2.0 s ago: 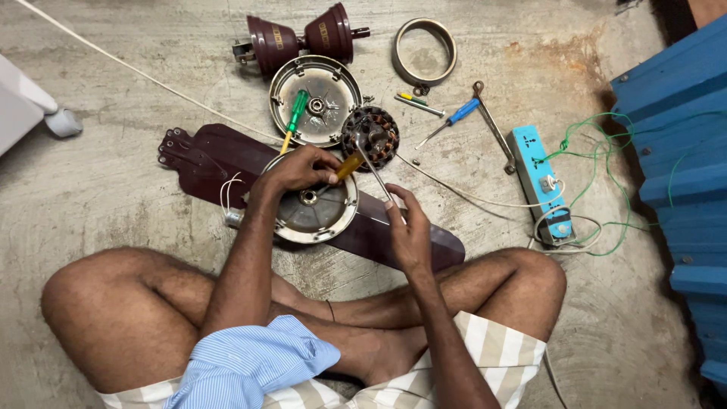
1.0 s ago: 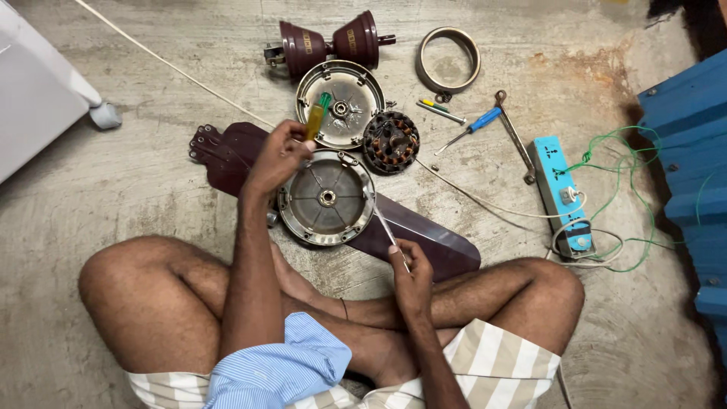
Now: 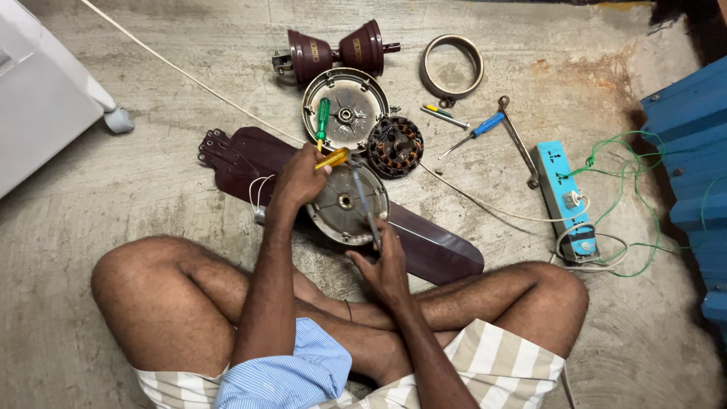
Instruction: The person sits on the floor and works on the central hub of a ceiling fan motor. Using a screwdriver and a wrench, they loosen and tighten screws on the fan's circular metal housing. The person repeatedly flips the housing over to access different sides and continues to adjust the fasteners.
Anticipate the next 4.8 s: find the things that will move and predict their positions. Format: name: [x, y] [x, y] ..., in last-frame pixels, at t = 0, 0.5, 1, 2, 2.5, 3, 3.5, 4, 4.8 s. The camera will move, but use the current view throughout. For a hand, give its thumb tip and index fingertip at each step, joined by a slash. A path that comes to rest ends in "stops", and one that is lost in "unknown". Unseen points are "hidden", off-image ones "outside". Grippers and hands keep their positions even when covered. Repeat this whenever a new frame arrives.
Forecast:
round maroon fan motor cover with metal interior: [345, 202] [386, 211] [380, 222] [382, 219] [382, 218] [381, 217] stops
amber-handled screwdriver: [326, 162] [326, 140] [368, 177] [395, 191] [409, 195] [410, 193] [405, 212] [400, 202] [391, 208]
silver ring wrench: [367, 211] [504, 217] [463, 229] [458, 214] [456, 209] [454, 209] [454, 204] [468, 190] [426, 225]
left hand: [329, 172]/[321, 159] [318, 131]/[336, 145] [375, 187]/[375, 172] [391, 203]/[399, 180] [397, 202]/[414, 187] [398, 203]/[412, 189] [385, 209]/[409, 203] [384, 201]/[410, 194] [384, 206]/[403, 203]
right hand: [350, 253]/[371, 223] [432, 222]/[447, 243] [418, 231]/[429, 246] [415, 229]/[429, 239] [415, 228]/[431, 235] [415, 226]/[430, 232] [428, 222]/[430, 231] [461, 245]/[450, 263] [427, 260]/[415, 275]

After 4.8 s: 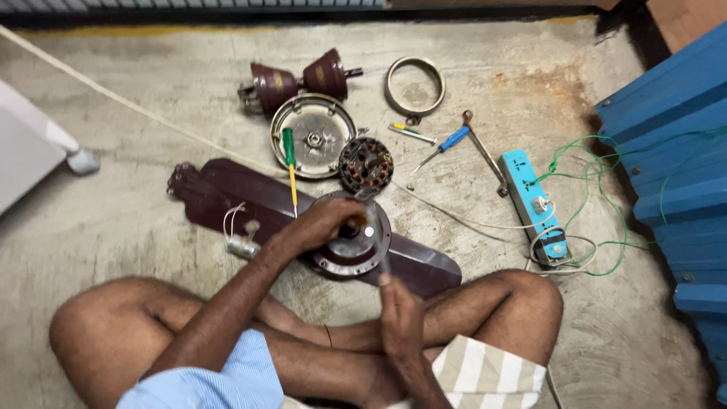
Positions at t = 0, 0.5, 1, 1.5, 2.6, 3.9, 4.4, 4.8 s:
amber-handled screwdriver: [353, 225] [356, 221] [319, 188] [318, 200] [282, 180] stops
silver ring wrench: [378, 241] [393, 254] [446, 227] [448, 200] [440, 197] stops
blue-handled screwdriver: [441, 148] [441, 148] [441, 148] [441, 148] [372, 231] [368, 252] [351, 235] [352, 235]
left hand: [348, 224]/[366, 219] [338, 220]/[365, 213] [321, 194]/[324, 186] [328, 219]/[319, 214] [348, 260]/[335, 195] [348, 257]/[344, 196] stops
right hand: [387, 275]/[378, 291] [395, 268]/[390, 292] [439, 254]/[429, 280] [440, 216]/[446, 223] [376, 233]/[373, 230] [368, 272]/[368, 248] [366, 258]/[358, 233] [367, 259]/[359, 233]

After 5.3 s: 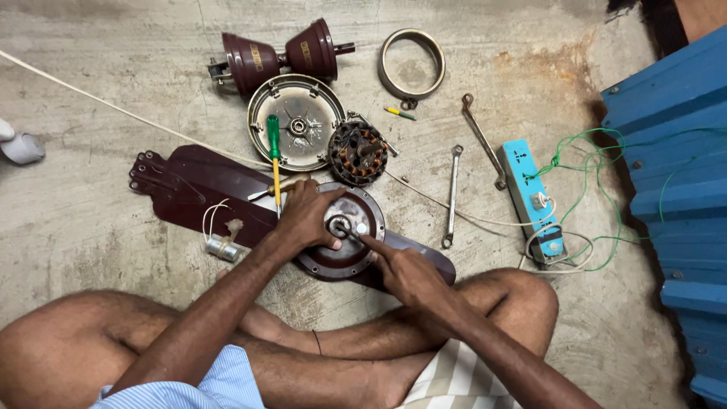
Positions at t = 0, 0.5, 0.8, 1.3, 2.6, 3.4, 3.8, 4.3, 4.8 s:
round maroon fan motor cover with metal interior: [338, 231] [338, 233] [342, 233] [342, 230] [345, 229] [343, 228] [341, 228] [362, 254] [355, 249]
blue-handled screwdriver: [361, 240] [360, 247] [370, 269] [362, 257] [388, 243] [398, 234] [461, 214] [440, 228] [412, 282]
left hand: [338, 254]/[342, 190] [339, 253]/[343, 191] [342, 252]/[346, 190] [341, 251]/[345, 189] [344, 253]/[340, 187] [343, 248]/[336, 188] [339, 216]/[334, 187] [348, 280]/[352, 280] [326, 293]/[339, 272]
right hand: [380, 259]/[369, 237] [379, 277]/[368, 238] [377, 259]/[358, 274] [367, 255]/[369, 283] [387, 249]/[406, 249] [416, 214]/[418, 227] [474, 217]/[454, 239] [431, 237]/[424, 247] [414, 292]/[416, 271]

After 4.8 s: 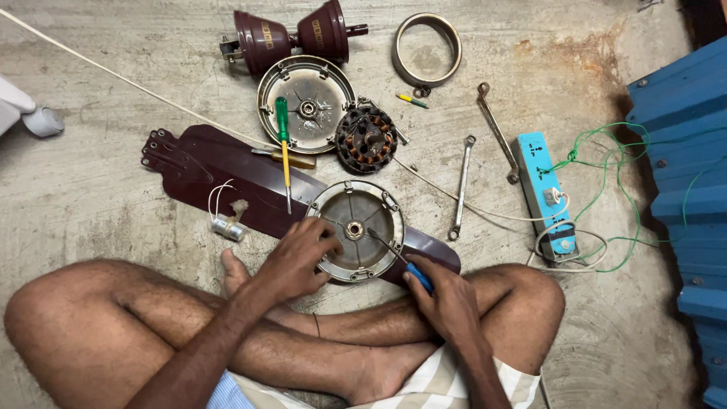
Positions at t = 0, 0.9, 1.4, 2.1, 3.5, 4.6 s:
round maroon fan motor cover with metal interior: [354, 231] [362, 234] [362, 238] [359, 236] [350, 200] [346, 200]
blue-handled screwdriver: [407, 264] [387, 250] [393, 254] [404, 265] [387, 234] [368, 243]
left hand: [323, 271]/[336, 251] [354, 216]/[342, 189] [356, 219]/[343, 196] [351, 212]/[343, 193] [334, 180]/[317, 165] [325, 180]/[316, 169]
right hand: [408, 274]/[412, 254] [395, 264]/[396, 266] [406, 268]/[395, 252] [406, 273]/[397, 252] [386, 245]/[387, 227] [380, 275]/[373, 245]

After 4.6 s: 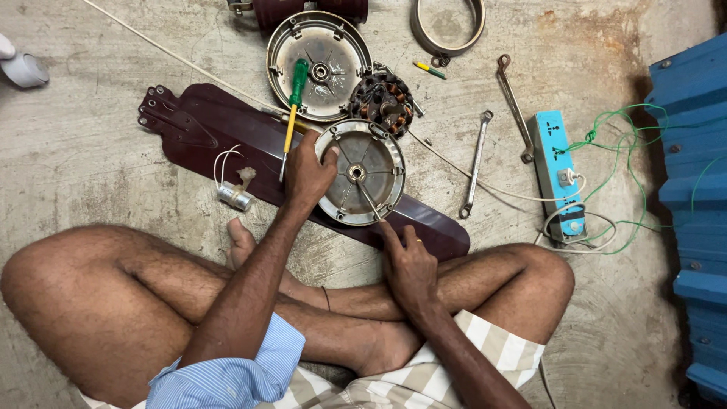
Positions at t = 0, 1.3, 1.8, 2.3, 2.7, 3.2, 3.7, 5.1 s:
amber-handled screwdriver: [301, 126] [301, 126] [301, 126] [301, 126] [301, 126] [301, 126] [301, 126] [366, 143]
blue-handled screwdriver: [378, 218] [453, 183] [448, 179] stops
green-handled screwdriver with yellow shaft: [293, 111] [296, 102] [283, 78] [325, 109] [340, 111] [310, 79] [266, 106] [300, 129]
left hand: [335, 150]/[326, 137] [305, 124]/[291, 105] [301, 107]/[301, 102] [337, 131]/[339, 120] [350, 132]/[351, 123] [321, 112]/[316, 100] [266, 136]/[249, 119] [356, 133]/[345, 114]
right hand: [390, 251]/[385, 220] [446, 193]/[453, 181] [459, 188]/[471, 175] [465, 193]/[479, 176] [471, 179]/[476, 178] [462, 185]/[471, 182] [386, 184]/[403, 168] [405, 181]/[407, 176]

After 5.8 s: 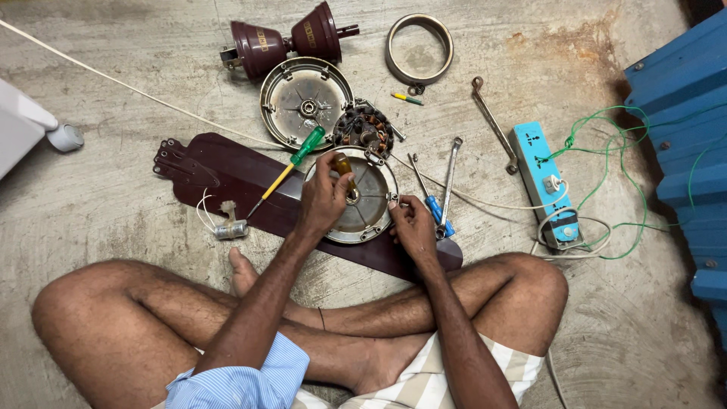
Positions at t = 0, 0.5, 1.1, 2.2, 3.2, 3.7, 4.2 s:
amber-handled screwdriver: [345, 174] [349, 174] [363, 179] [369, 186] [346, 164] [350, 163] [359, 173]
silver ring wrench: [449, 187] [449, 187] [448, 184] [430, 191] [426, 202] [418, 204] [403, 207]
left hand: [349, 174]/[337, 156] [355, 180]/[342, 156] [369, 196]/[374, 169] [365, 198]/[373, 182] [351, 175]/[348, 161] [354, 176]/[354, 160] [360, 186]/[359, 167]
right hand: [390, 205]/[395, 201] [389, 206]/[396, 200] [437, 204]/[454, 193] [435, 237]/[443, 213] [425, 240]/[431, 220] [419, 240]/[426, 219] [409, 234]/[414, 211]

